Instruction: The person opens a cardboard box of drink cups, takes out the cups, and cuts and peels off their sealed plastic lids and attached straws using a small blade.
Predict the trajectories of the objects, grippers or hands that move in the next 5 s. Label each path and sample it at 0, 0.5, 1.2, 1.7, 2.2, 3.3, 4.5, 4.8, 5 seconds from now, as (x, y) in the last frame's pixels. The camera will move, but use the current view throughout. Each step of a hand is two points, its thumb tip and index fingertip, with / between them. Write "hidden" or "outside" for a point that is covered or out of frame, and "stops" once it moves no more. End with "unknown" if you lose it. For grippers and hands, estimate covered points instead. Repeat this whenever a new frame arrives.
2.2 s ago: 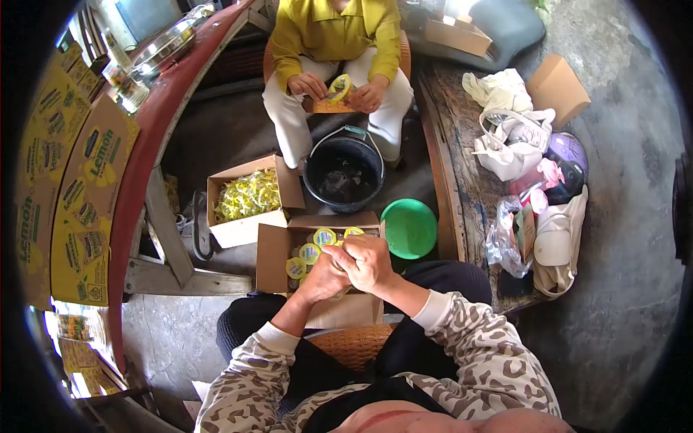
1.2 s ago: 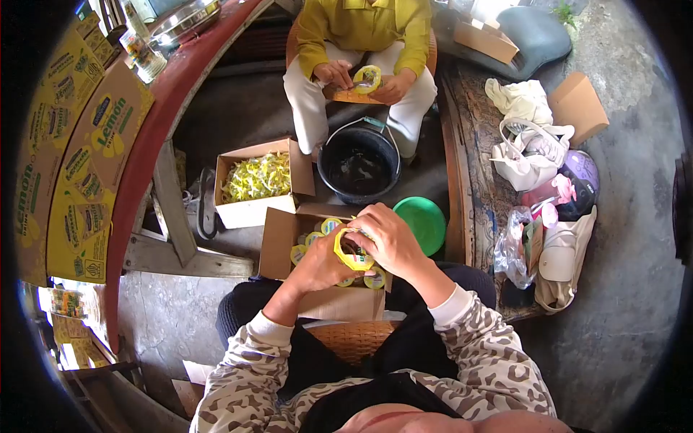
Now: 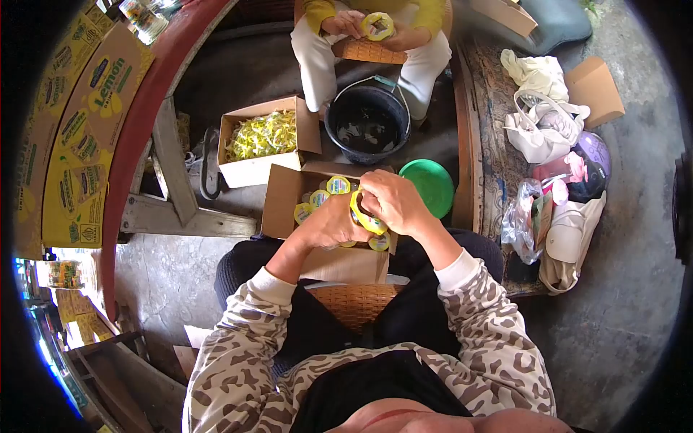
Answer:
clear plastic cup with yellow rim: (365, 213) (368, 202) (349, 186) (358, 196) (361, 213) (375, 200) (285, 152) (266, 145) (279, 144)
piece of plastic lid film: hidden (372, 172) (402, 152) hidden hidden hidden hidden hidden hidden
left hand: (372, 237)/(372, 213) (371, 226)/(367, 190) (360, 209)/(345, 169) (372, 214)/(355, 182) (367, 233)/(364, 204) (380, 210)/(368, 185) (300, 167)/(279, 141) (286, 155)/(262, 132) (296, 155)/(274, 134)
right hand: (364, 198)/(372, 194) (375, 171)/(382, 173) (408, 146)/(403, 153) (389, 173)/(385, 181) (362, 201)/(368, 191) (384, 163)/(387, 168) (271, 140)/(277, 132) (268, 137)/(272, 127) (271, 135)/(271, 121)

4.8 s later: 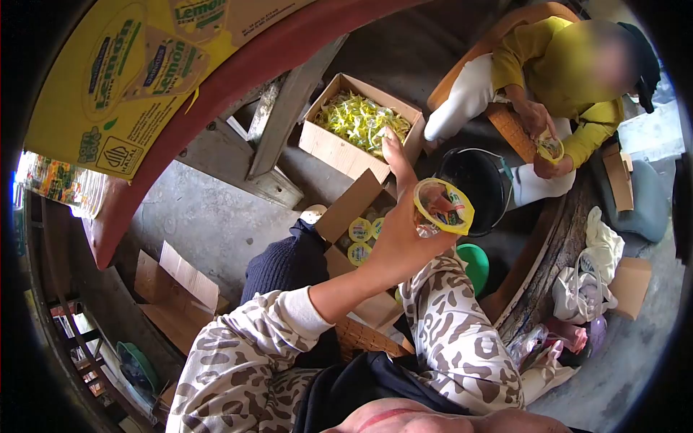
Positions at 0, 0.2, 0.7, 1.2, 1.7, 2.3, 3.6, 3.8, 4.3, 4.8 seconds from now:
clear plastic cup with yellow rim: (441, 208) (448, 214) (460, 241) (468, 259) (467, 247) (474, 257) (474, 249) (470, 249) (465, 248) (454, 260)
small metal blade: hidden hidden (404, 292) (404, 292) hidden hidden (520, 272) (504, 270) (485, 275) (480, 275)
left hand: (455, 240)/(444, 189) (459, 242)/(448, 196) (472, 265)/(458, 223) (475, 286)/(471, 242) (475, 271)/(470, 235) (477, 280)/(479, 245) (477, 267)/(481, 233) (472, 268)/(477, 233) (463, 265)/(467, 236) (459, 279)/(460, 249)
right hand: (379, 137)/(386, 128) (385, 138)/(392, 124) (473, 207)/(466, 202) (433, 272)/(433, 269) (404, 281)/(405, 278) (406, 281)/(407, 282) (517, 278)/(520, 275) (502, 279)/(505, 277) (488, 285)/(491, 279) (476, 288)/(481, 281)

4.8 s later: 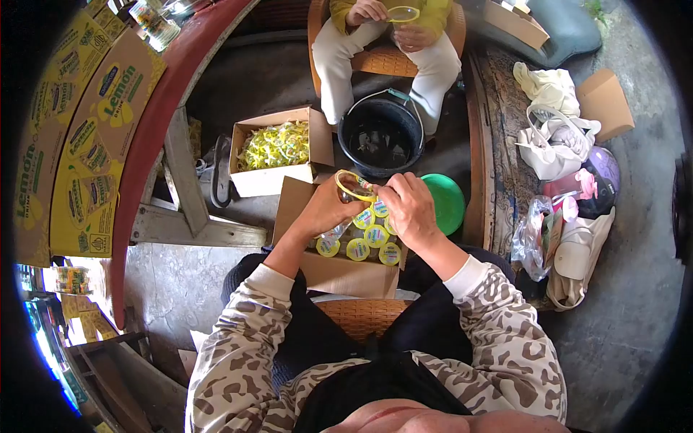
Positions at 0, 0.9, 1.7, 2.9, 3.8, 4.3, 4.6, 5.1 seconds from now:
small metal blade: (369, 187) (382, 188) (377, 187) (381, 181) (383, 179) (380, 181) (381, 185) (382, 180)
right hand: (385, 201)/(380, 192) (396, 192)/(391, 188) (392, 198)/(387, 190) (396, 191)/(393, 188) (399, 189)/(393, 184) (396, 190)/(390, 183) (395, 193)/(389, 185) (394, 185)/(393, 182)

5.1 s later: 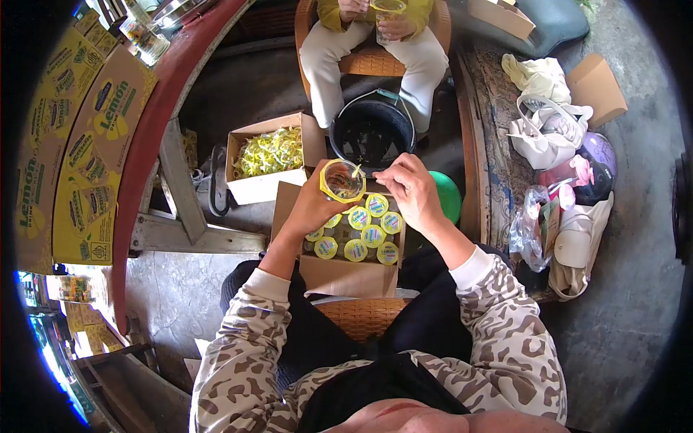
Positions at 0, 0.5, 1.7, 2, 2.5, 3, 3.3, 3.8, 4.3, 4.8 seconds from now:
clear plastic cup with yellow rim: (342, 183) (330, 181) (320, 185) (328, 191) (324, 188) (254, 142) (257, 131) (261, 130) (255, 133) (262, 123)
small metal blade: (367, 176) (373, 169) (372, 191) (376, 183) (373, 175) (384, 171) stops
thin yellow lid strip: (356, 171) (365, 162) (357, 188) (363, 180) (351, 169) hidden hidden hidden hidden hidden
left hand: (359, 202)/(345, 171) (345, 203)/(340, 172) (329, 209)/(337, 178) (336, 214)/(348, 183) (329, 208)/(341, 179) (272, 142)/(268, 136) (274, 134)/(253, 123) (276, 131)/(265, 123) (269, 133)/(256, 127) (273, 128)/(262, 115)
right hand: (382, 182)/(381, 179) (390, 174)/(387, 171) (388, 194)/(385, 190) (388, 190)/(387, 184) (386, 186)/(385, 180) (396, 179)/(396, 173) stops

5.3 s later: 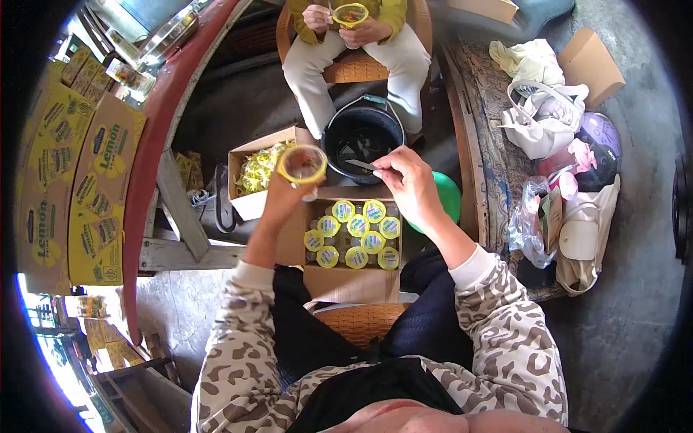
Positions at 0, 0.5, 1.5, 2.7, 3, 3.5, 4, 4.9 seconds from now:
clear plastic cup with yellow rim: (302, 167) (311, 199) (314, 201) (322, 206) (330, 207) (324, 204) (324, 200) (325, 206)
small metal blade: (363, 165) (335, 190) (337, 185) (349, 175) (347, 175) (348, 173) (335, 189) (333, 195)
left hand: (320, 182)/(307, 155) (330, 208)/(310, 185) (331, 213)/(316, 191) (342, 214)/(314, 179) (332, 205)/(313, 182) (317, 203)/(315, 196) (321, 204)/(319, 194) (326, 206)/(325, 200)
right hand: (379, 174)/(378, 168) (354, 198)/(348, 192) (354, 195)/(350, 190) (361, 187)/(362, 183) (359, 189)/(359, 183) (360, 187)/(360, 181) (350, 200)/(347, 196) (348, 209)/(343, 198)

